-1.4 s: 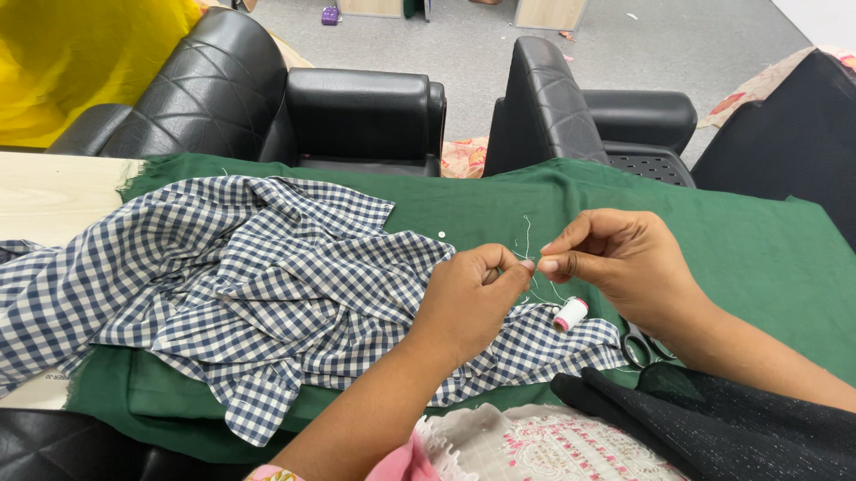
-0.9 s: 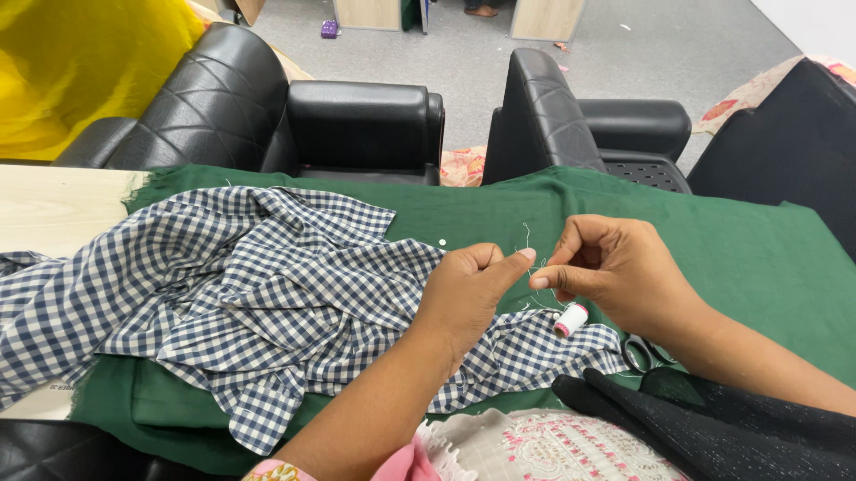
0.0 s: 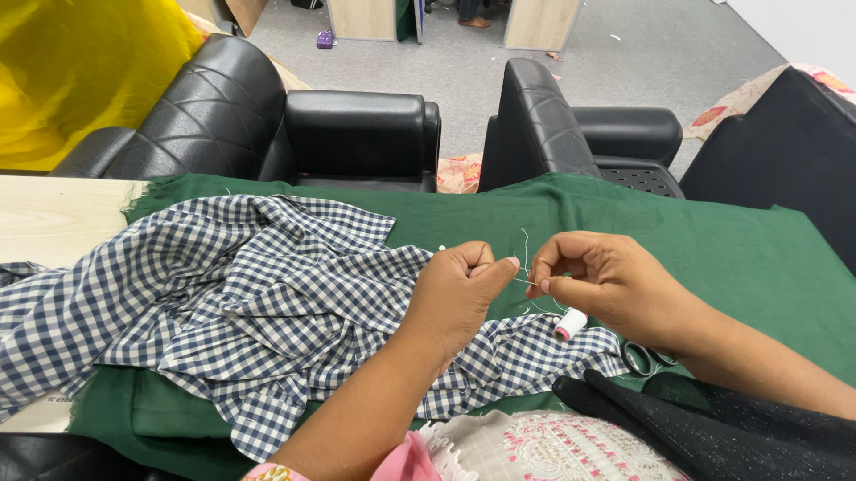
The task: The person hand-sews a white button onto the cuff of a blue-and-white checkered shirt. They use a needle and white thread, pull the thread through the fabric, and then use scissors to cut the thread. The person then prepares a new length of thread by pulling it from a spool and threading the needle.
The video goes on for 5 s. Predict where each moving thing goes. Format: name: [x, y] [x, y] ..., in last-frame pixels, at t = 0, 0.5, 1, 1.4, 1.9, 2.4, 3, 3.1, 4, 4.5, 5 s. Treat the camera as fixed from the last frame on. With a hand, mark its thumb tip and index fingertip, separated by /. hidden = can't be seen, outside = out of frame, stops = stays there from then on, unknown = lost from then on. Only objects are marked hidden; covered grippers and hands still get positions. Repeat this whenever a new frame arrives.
blue-and-white checkered shirt: [274, 305] [274, 305] [274, 305] [274, 305] [274, 305] [268, 281] [266, 282] [267, 281] [291, 285] [292, 295] [293, 307]
needle with white thread: [524, 281] [513, 289] [497, 270] [482, 263] [462, 285] [448, 281] [451, 289] [452, 291] hidden hidden hidden
left hand: [515, 261]/[475, 291] [492, 275]/[464, 297] [430, 257]/[424, 289] [391, 236]/[373, 267] [395, 241]/[378, 237] [401, 279]/[375, 254] [378, 256]/[362, 266] [379, 242]/[369, 257] [418, 183]/[405, 192] [446, 215]/[422, 207] [462, 206]/[448, 213]
right hand: [547, 284]/[539, 290] [539, 288]/[544, 300] [590, 214]/[594, 224] [566, 228]/[565, 233] [522, 303]/[525, 307] [449, 238]/[441, 221] [450, 249]/[446, 240] [448, 238]/[445, 231] [477, 170]/[473, 166] [484, 188]/[478, 183] [473, 203]/[469, 198]

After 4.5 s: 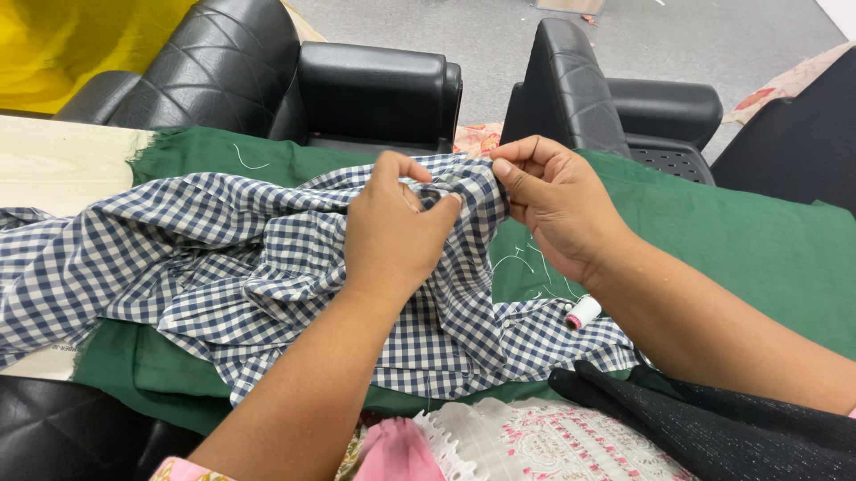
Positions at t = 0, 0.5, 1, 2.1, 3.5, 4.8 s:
needle with white thread: hidden hidden [451, 256] [475, 275] [493, 208] [478, 203]
left hand: [458, 191]/[432, 181] [476, 183]/[460, 190] [409, 146]/[410, 161] [486, 171]/[475, 185] [479, 166]/[488, 117] [479, 191]/[483, 184]
right hand: [502, 164]/[495, 158] [489, 180]/[484, 174] [513, 185]/[511, 179] [505, 198]/[497, 195] [502, 196]/[495, 194] [522, 179]/[504, 177]

